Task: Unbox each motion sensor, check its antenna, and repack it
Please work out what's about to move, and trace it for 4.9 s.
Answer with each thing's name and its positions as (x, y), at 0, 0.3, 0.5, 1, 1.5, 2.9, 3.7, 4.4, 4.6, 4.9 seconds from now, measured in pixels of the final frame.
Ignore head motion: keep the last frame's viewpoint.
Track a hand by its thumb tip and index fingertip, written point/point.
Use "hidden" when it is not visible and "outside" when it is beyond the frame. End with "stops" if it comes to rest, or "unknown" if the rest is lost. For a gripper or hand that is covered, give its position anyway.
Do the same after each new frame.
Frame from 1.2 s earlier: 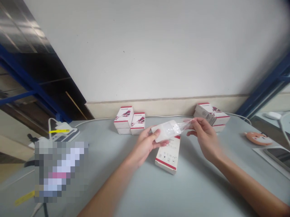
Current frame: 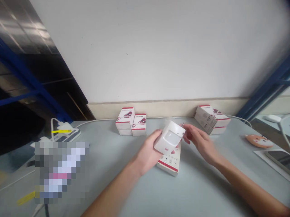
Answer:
white motion sensor: (169, 138) (178, 148) (177, 149) (178, 154) (181, 159) (179, 157) (175, 151) (188, 166) stops
left hand: (162, 129)/(172, 132) (171, 136)/(184, 139) (170, 139)/(188, 146) (171, 140)/(189, 153) (176, 147)/(190, 146) (171, 143)/(174, 148) (170, 141)/(172, 143) (183, 151)/(196, 151) (187, 158)/(203, 157) (185, 155)/(199, 152)

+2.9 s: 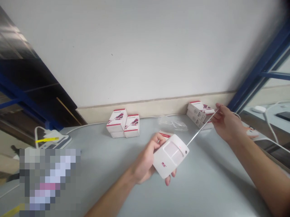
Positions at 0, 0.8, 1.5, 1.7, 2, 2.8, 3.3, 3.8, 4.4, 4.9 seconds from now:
white motion sensor: (171, 156) (167, 150) (179, 164) (181, 166) (180, 164) (171, 156) (164, 150) (160, 144) (144, 130) (146, 132)
left hand: (161, 143)/(164, 148) (160, 141)/(161, 143) (171, 151)/(185, 149) (176, 157)/(191, 154) (174, 154)/(188, 149) (163, 138)/(182, 147) (160, 137)/(175, 143) (155, 132)/(170, 134) (142, 125)/(149, 123) (144, 127)/(148, 126)
right hand: (216, 104)/(218, 106) (217, 101)/(215, 104) (220, 101)/(217, 103) (220, 103)/(217, 104) (220, 103)/(217, 104) (221, 101)/(225, 104) (206, 108)/(206, 113) (177, 131)/(170, 128) (178, 130)/(179, 121) (181, 125)/(181, 122)

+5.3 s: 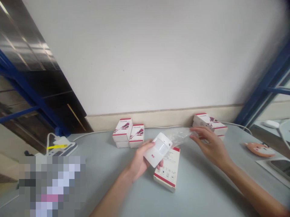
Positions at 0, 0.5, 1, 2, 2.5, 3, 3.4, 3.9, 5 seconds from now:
white motion sensor: (158, 149) (161, 151) (177, 150) (173, 147) (173, 149) (160, 141) (162, 144) (165, 143) (166, 154)
clear plastic bag: (179, 137) (177, 137) (188, 137) (176, 143) (176, 147) (163, 145) (165, 146) (168, 145) (171, 156)
left hand: (155, 142)/(159, 146) (158, 140)/(163, 145) (170, 152)/(169, 143) (174, 157)/(170, 150) (177, 160)/(171, 147) (158, 139)/(160, 136) (160, 140)/(164, 139) (171, 150)/(161, 138) (166, 157)/(169, 145)
right hand: (192, 136)/(190, 132) (191, 138)/(201, 124) (185, 147)/(184, 154) (178, 162)/(170, 147) (176, 168)/(169, 154) (178, 155)/(175, 148) (182, 149)/(177, 142) (181, 150)/(181, 146) (177, 152)/(175, 147)

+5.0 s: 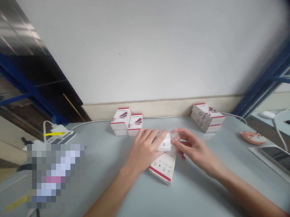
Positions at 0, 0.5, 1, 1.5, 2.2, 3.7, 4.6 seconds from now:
white motion sensor: (162, 142) (166, 146) (170, 159) (170, 134) (165, 149) (174, 131) (179, 126)
clear plastic bag: (167, 140) (169, 144) (170, 159) (171, 134) (166, 150) (174, 129) (178, 123)
red and white sensor box: (164, 164) (164, 164) (164, 164) (164, 164) (164, 164) (166, 162) (170, 151)
left hand: (162, 145)/(166, 133) (177, 159)/(172, 135) (172, 159)/(175, 135) (163, 133)/(166, 132) (157, 135)/(160, 152) (169, 149)/(158, 132) (168, 153)/(175, 134)
right hand: (173, 139)/(172, 135) (181, 140)/(181, 144) (186, 142)/(184, 145) (188, 131)/(189, 140) (174, 163)/(176, 142) (174, 143)/(173, 128) (183, 140)/(188, 127)

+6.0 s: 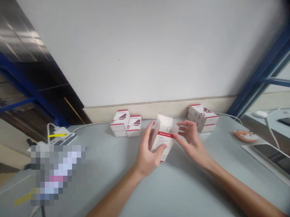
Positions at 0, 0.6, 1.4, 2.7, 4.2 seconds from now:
red and white sensor box: (163, 141) (169, 144) (155, 132) (131, 120) (132, 118)
red and white sensor box: (203, 115) (203, 115) (203, 115) (203, 115) (161, 134)
left hand: (163, 144)/(153, 124) (171, 150)/(158, 134) (148, 127)/(142, 127) (115, 128)/(109, 122) (156, 138)/(154, 125)
right hand: (176, 135)/(179, 126) (177, 139)/(174, 134) (166, 147)/(168, 126) (140, 133)/(133, 121) (172, 138)/(170, 131)

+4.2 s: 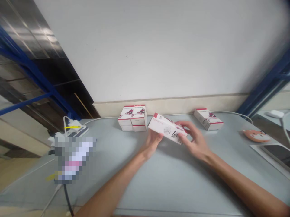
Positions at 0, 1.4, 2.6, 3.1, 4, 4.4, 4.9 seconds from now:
red and white sensor box: (168, 128) (173, 136) (172, 136) (172, 136) (160, 124) (161, 124) (162, 126)
white mounting bracket: hidden hidden (171, 135) (169, 134) (176, 125) (181, 128) (184, 131)
left hand: (162, 132)/(160, 121) (175, 149)/(164, 126) (176, 147)/(162, 130) (173, 144)/(165, 130) (158, 133)/(163, 130) (159, 132)/(161, 126) (162, 135)/(167, 131)
right hand: (178, 133)/(176, 126) (189, 123)/(182, 126) (181, 133)/(185, 134) (185, 129)/(176, 126) (180, 127)/(182, 123) (184, 125)/(184, 121) (183, 132)/(170, 131)

